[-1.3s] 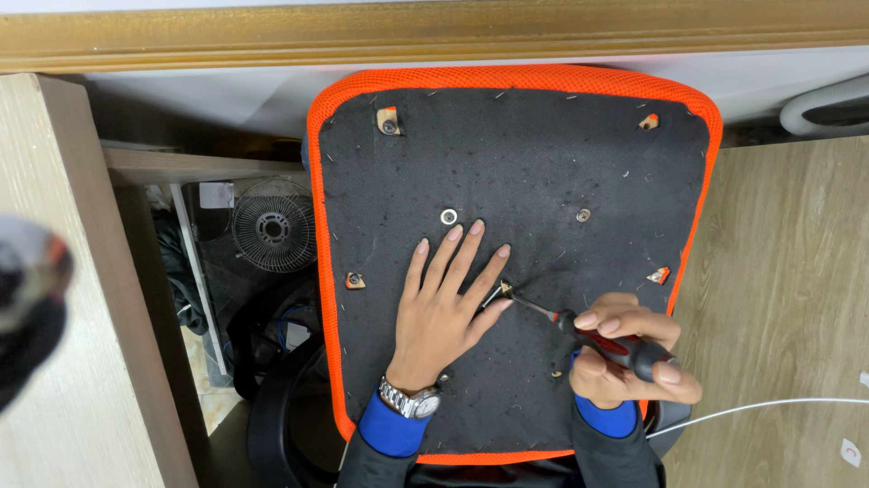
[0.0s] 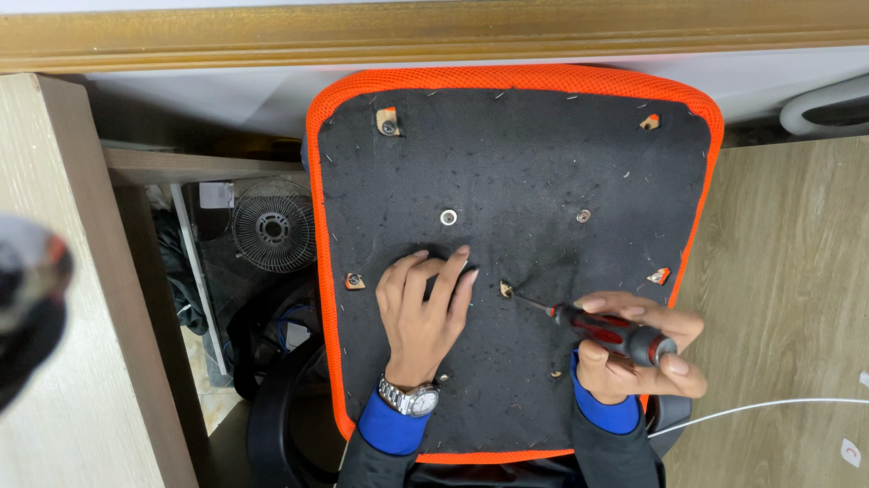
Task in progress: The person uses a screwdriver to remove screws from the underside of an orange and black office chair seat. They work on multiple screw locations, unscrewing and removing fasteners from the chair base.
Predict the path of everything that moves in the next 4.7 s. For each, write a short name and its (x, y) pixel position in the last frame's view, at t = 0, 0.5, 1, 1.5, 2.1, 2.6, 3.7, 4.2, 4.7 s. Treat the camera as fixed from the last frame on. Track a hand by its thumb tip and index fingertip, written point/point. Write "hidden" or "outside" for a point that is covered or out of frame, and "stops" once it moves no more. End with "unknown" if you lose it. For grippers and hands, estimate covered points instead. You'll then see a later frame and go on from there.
red and black screwdriver: (602, 329) (606, 329) (607, 321) (607, 328) (601, 338) (601, 341) (564, 338) (560, 329) (572, 325)
left hand: (472, 271)/(466, 249) (495, 291)/(505, 246) (502, 292)/(494, 239) stops
right hand: (595, 344)/(670, 344) (627, 368)/(682, 344) (616, 362)/(681, 342) (604, 350)/(679, 347) (594, 353)/(663, 356) (600, 362)/(666, 355) (567, 360)/(606, 363) (547, 356)/(596, 337) (578, 346)/(613, 329)

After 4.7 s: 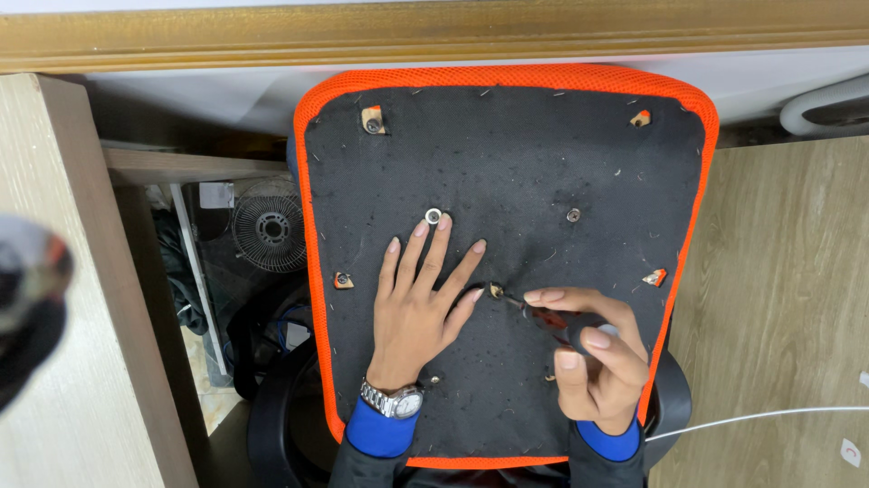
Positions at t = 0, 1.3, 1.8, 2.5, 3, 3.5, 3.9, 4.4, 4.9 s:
red and black screwdriver: (554, 323) (594, 332) (597, 325) (591, 336) (592, 336) (591, 330) (584, 333) (581, 335) (591, 329)
left hand: (480, 288)/(480, 245) (478, 283)/(475, 244) (440, 276)/(466, 267) (459, 292)/(472, 283) (491, 305)/(460, 311) (482, 296)/(457, 315) stops
right hand: (561, 343)/(593, 326) (599, 361)/(660, 350) (588, 337)/(673, 340) (566, 340)/(649, 351) (575, 343)/(651, 346) (592, 345)/(662, 348) (574, 350)/(650, 348) (581, 363)/(648, 361) (605, 365)/(661, 352)

